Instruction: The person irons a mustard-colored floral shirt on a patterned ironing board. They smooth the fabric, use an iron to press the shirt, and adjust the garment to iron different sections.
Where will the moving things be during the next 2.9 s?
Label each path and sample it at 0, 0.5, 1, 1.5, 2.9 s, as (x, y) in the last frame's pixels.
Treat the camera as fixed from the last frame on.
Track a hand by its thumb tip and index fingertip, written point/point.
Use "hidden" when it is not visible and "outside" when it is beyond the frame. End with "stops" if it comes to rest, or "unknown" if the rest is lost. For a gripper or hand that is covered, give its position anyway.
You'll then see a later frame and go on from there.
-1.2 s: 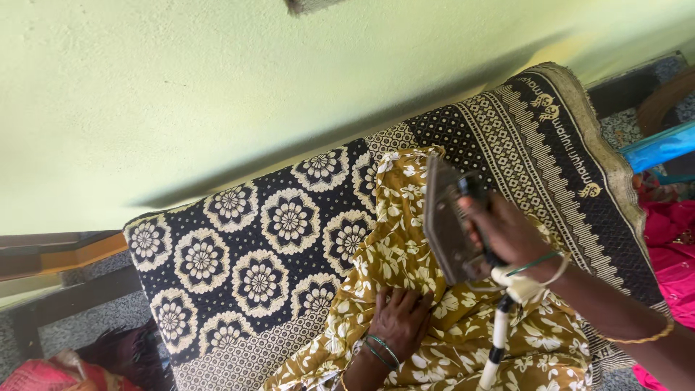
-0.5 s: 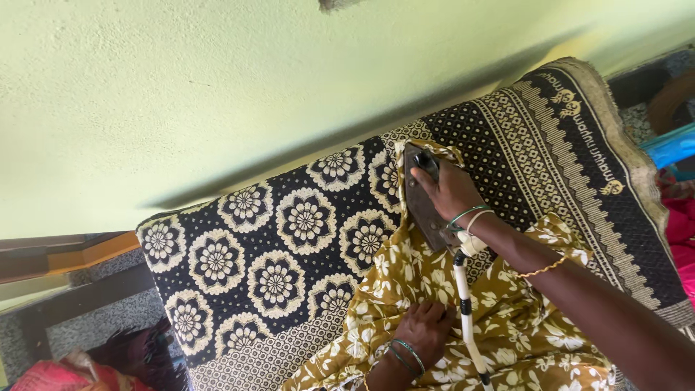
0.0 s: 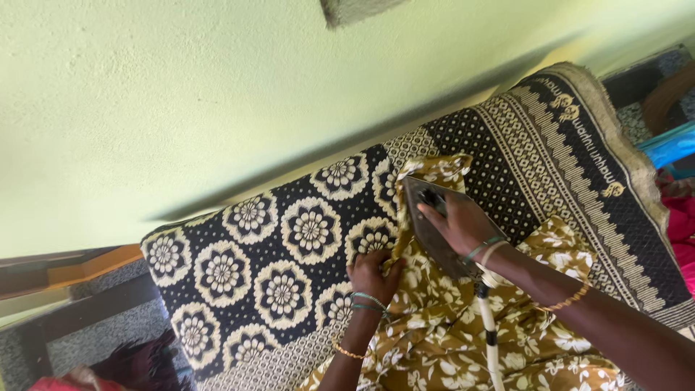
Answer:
dark metal clothes iron: (440, 225) (448, 231) (448, 214) (446, 221) (456, 206)
mustard floral shirt: (462, 317) (455, 315) (459, 309) (456, 313) (463, 301)
left hand: (401, 259)/(386, 250) (391, 263)/(375, 268) (391, 265)/(371, 267) (390, 273)/(372, 271) (399, 151)/(391, 152)
right hand: (422, 207)/(438, 203) (421, 240)/(430, 222) (422, 224)/(438, 210) (420, 233)/(437, 216) (429, 204)/(445, 187)

